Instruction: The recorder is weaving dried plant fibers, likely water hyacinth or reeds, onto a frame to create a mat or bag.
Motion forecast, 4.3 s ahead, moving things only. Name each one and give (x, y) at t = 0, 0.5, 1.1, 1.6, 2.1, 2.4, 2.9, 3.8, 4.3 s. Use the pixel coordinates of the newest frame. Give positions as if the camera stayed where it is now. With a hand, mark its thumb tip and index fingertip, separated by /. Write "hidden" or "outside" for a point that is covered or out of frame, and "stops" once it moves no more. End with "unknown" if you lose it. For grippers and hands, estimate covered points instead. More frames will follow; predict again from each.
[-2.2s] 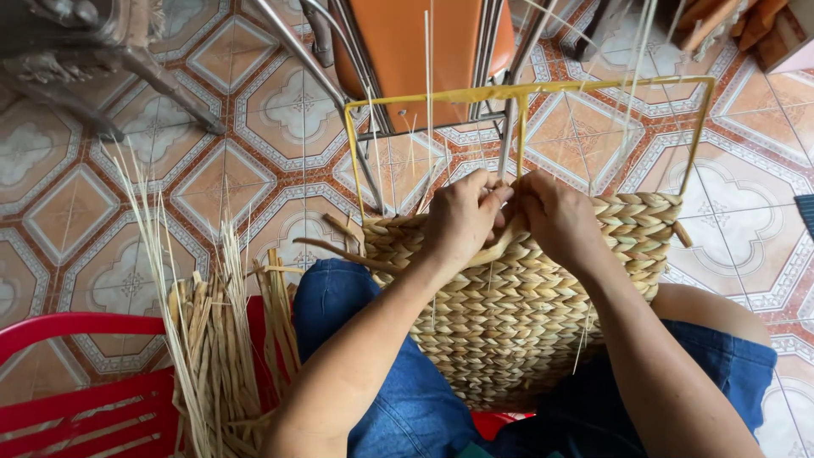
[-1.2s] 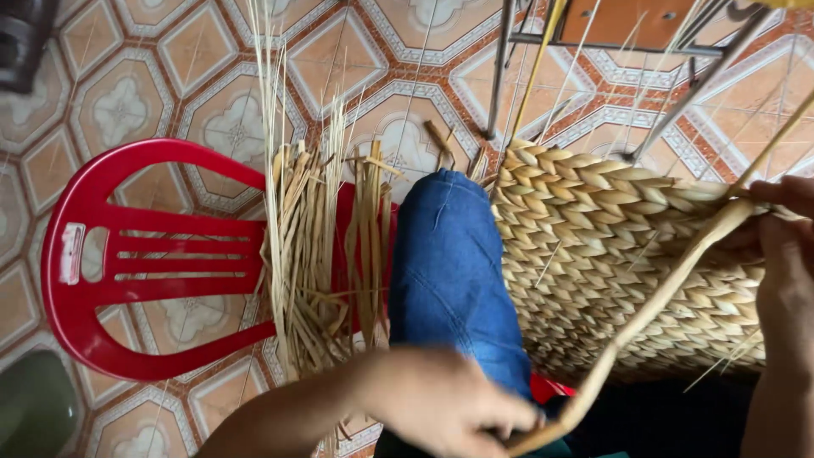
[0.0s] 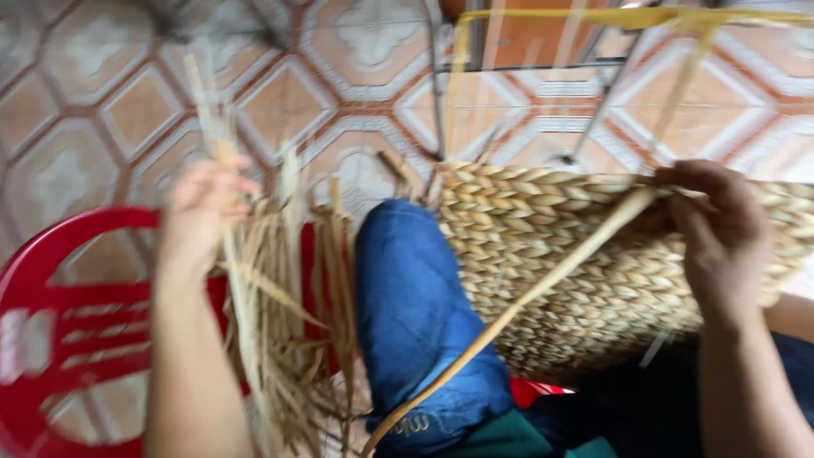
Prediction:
thick orange-tipped fiber strand: (521, 303) (509, 297) (503, 281) (510, 291) (414, 274) (443, 59) outside (413, 184) (419, 162)
thin greenish-tan fiber strand: (261, 280) (449, 206) (436, 195) (436, 195) (405, 194) (540, 186) (444, 197) (438, 199) (491, 95)
left hand: (233, 177)/(244, 170) (653, 184)/(661, 163) (610, 157)/(606, 156) (618, 167)/(616, 169) (559, 204)/(569, 191) (608, 128)/(604, 101) (643, 163)/(629, 160) (578, 175)/(584, 159) (610, 179)/(574, 168)
right hand: (679, 199)/(685, 181) (664, 170)/(672, 152) (641, 166)/(648, 155) (649, 168)/(650, 158) (674, 170)/(675, 135) (612, 171)/(619, 158) (659, 157)/(658, 151) (661, 158)/(659, 140) (604, 163)/(612, 149)

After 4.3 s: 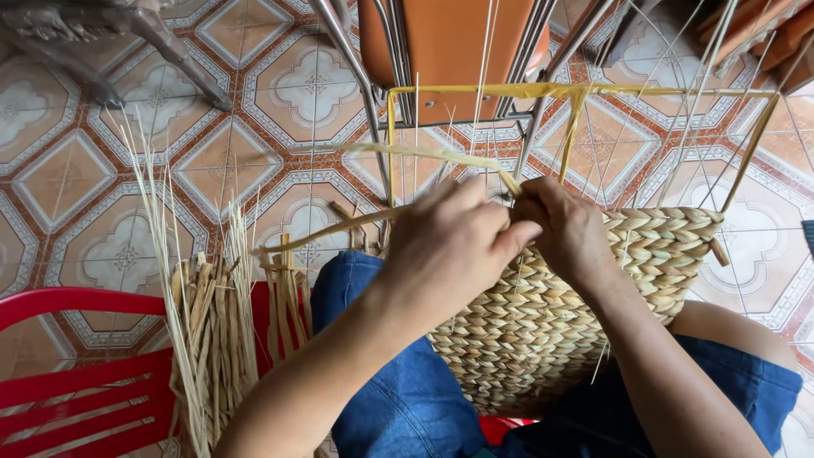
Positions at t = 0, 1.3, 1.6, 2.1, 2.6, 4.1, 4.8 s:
thick orange-tipped fiber strand: (356, 221) (347, 237) (303, 149) (517, 62) (334, 213) (331, 244) (321, 239)
thin greenish-tan fiber strand: (420, 153) (346, 221) (330, 195) (375, 241) (342, 248) (358, 250) (375, 119)
left hand: (520, 225)/(491, 216) (461, 220)/(474, 195) (493, 214)/(485, 194) (507, 212)/(497, 207) (444, 219)/(428, 206) (462, 241)/(457, 214) (473, 175)/(478, 174)
right hand: (522, 205)/(527, 193) (534, 200)/(525, 183) (495, 211)/(497, 194) (517, 195)/(513, 187) (492, 207)/(488, 199) (524, 188)/(519, 177) (492, 197)/(496, 188)

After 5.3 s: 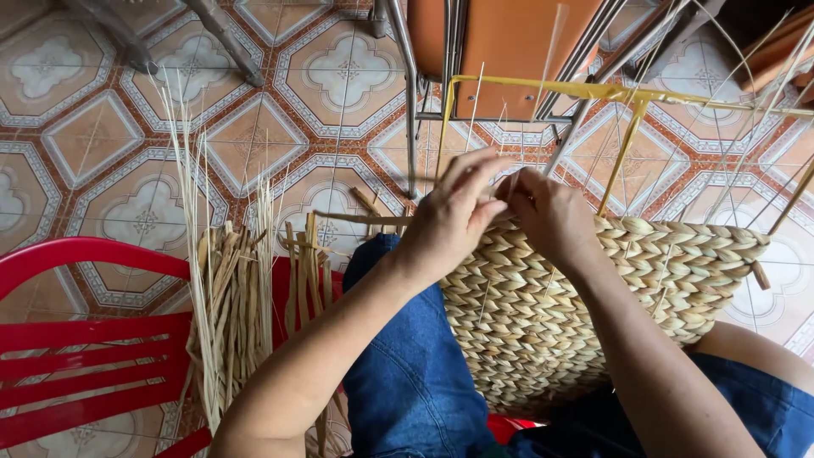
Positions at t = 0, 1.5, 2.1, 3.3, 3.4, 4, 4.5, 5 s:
thick orange-tipped fiber strand: (375, 219) (559, 81) (470, 225) (338, 235) (336, 239) (316, 266) (319, 170) (501, 71)
thin greenish-tan fiber strand: (426, 178) hidden (362, 196) (558, 76) (490, 152) (461, 205) hidden hidden
left hand: (507, 200)/(511, 177) (499, 205)/(496, 203) (443, 208)/(427, 193) (484, 179)/(481, 181) (481, 198)/(475, 198) (454, 211)/(439, 190) (437, 207)/(434, 188) (467, 189)/(461, 186)
right hand: (514, 195)/(514, 187) (517, 187)/(518, 184) (500, 193)/(500, 186) (499, 189)/(501, 184) (494, 187)/(496, 184) (482, 189)/(488, 184) (453, 204)/(456, 186) (481, 183)/(485, 174)

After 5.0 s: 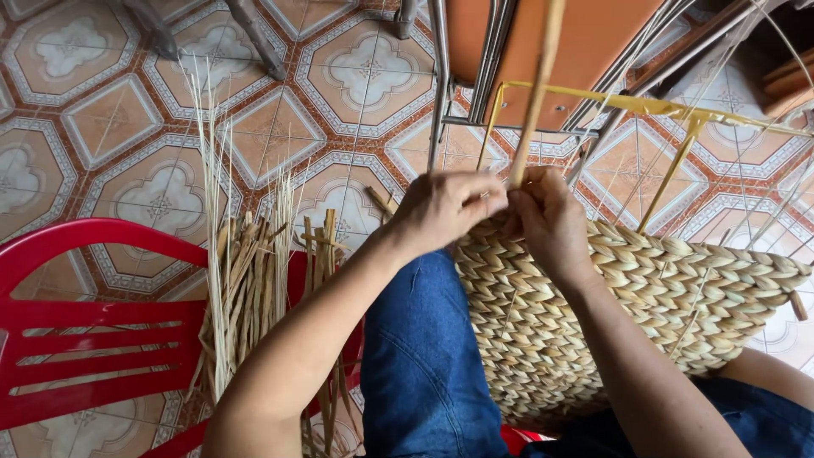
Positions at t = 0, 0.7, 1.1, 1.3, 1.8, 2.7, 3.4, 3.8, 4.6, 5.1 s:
woven panel on yellow frame: (610, 308) (611, 305) (611, 304) (606, 302) (611, 306) (593, 304) (601, 307) (603, 309) stops
thick orange-tipped fiber strand: (541, 83) (397, 190) (349, 196) (308, 201) (445, 218) (337, 264) (526, 155) (534, 146) (478, 293) (512, 293)
thin greenish-tan fiber strand: hidden hidden (433, 195) (478, 139) (513, 87) (349, 157) (377, 139) (371, 142) (519, 222) (497, 183)
left hand: (499, 198)/(492, 194) (464, 228)/(454, 197) (426, 203)/(416, 199) (456, 203)/(429, 189) (464, 153)/(476, 160) (447, 223)/(440, 203) (463, 201)/(475, 198) (468, 205)/(482, 205) (475, 203)/(480, 197) (484, 190)/(484, 180)
right hand: (511, 192)/(515, 183) (505, 186)/(506, 183) (467, 210)/(468, 193) (477, 192)/(485, 180) (479, 177)/(479, 181) (433, 178)/(444, 179) (491, 189)/(489, 173) (488, 192)/(489, 169) (509, 262)/(498, 255) (500, 216)/(500, 209)

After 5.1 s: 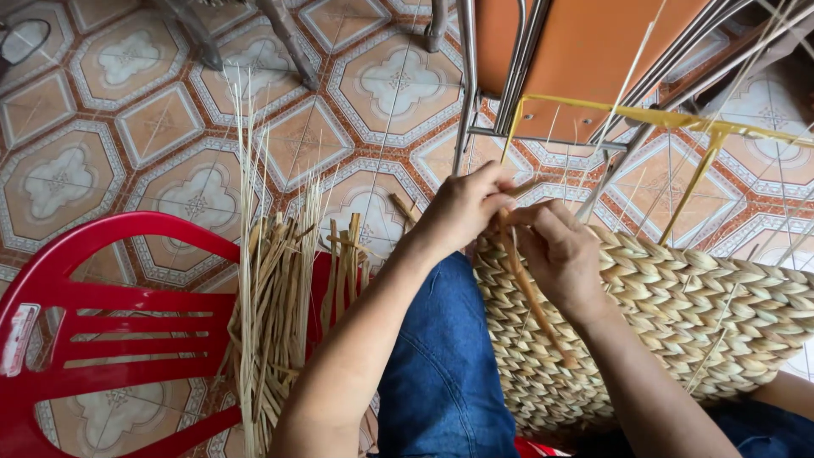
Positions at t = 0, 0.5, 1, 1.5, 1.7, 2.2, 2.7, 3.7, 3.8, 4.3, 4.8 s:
woven panel on yellow frame: (633, 318) (631, 321) (597, 309) (624, 318) (629, 321) (649, 321) (641, 319) stops
thick orange-tipped fiber strand: (534, 299) (566, 288) (541, 295) (541, 295) (541, 295) (541, 295) (543, 292) (537, 309) (516, 241) (567, 190) (600, 171)
thin greenish-tan fiber strand: (524, 188) (540, 223) (565, 243) (565, 243) (571, 233) (603, 230) (603, 230) (575, 221) (576, 225) (541, 249) (541, 250)
long pale yellow fiber strand: hidden hidden (342, 297) (318, 279) (259, 331) (619, 225) (636, 247) (671, 292) (673, 302) (630, 311) (710, 363)
left hand: (509, 196)/(509, 187) (518, 193)/(524, 191) (352, 261)/(335, 275) (319, 277)/(312, 289) (289, 258)/(282, 265) (530, 220)/(519, 203) (513, 200)/(510, 187) (511, 191)/(504, 179) (518, 195)/(513, 182) (515, 204)/(515, 199) (519, 193)/(528, 193)
right hand: (524, 222)/(525, 215) (561, 234)/(579, 232) (559, 278)/(547, 267) (555, 291)/(540, 271) (605, 262)/(596, 247) outside unknown

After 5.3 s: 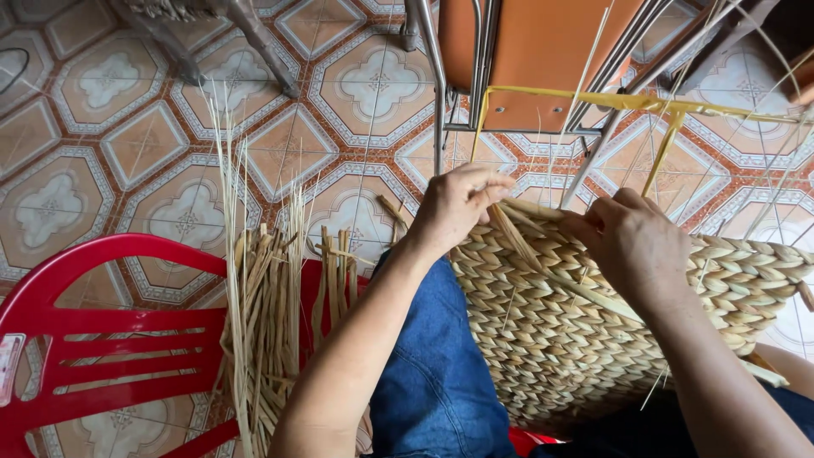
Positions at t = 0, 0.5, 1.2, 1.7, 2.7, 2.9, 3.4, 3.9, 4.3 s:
thick orange-tipped fiber strand: (541, 212) (540, 206) (525, 223) (526, 252) (524, 267) (530, 233) (542, 173) (570, 221) (570, 213)
thin greenish-tan fiber strand: (515, 239) (508, 227) (555, 146) (581, 191) (568, 221) hidden hidden hidden hidden
long pale yellow fiber strand: (610, 303) (661, 316) (671, 138) (683, 181) (633, 257) (696, 280) (696, 268) (740, 247) (720, 254)
left hand: (507, 193)/(511, 185) (506, 184)/(502, 176) (510, 196)/(499, 186) (513, 193)/(520, 191) (525, 194)/(520, 189) (518, 196)/(517, 193) (521, 193)/(523, 190) (538, 207)/(547, 204) (541, 198)/(532, 182)
right hand: (563, 227)/(596, 231) (530, 252)/(555, 228) (542, 209)/(538, 190) (532, 219)/(538, 203) (610, 280)/(610, 245) (547, 268)/(529, 247) (546, 206)/(542, 200) (590, 230)/(612, 227) (561, 254)/(572, 235)

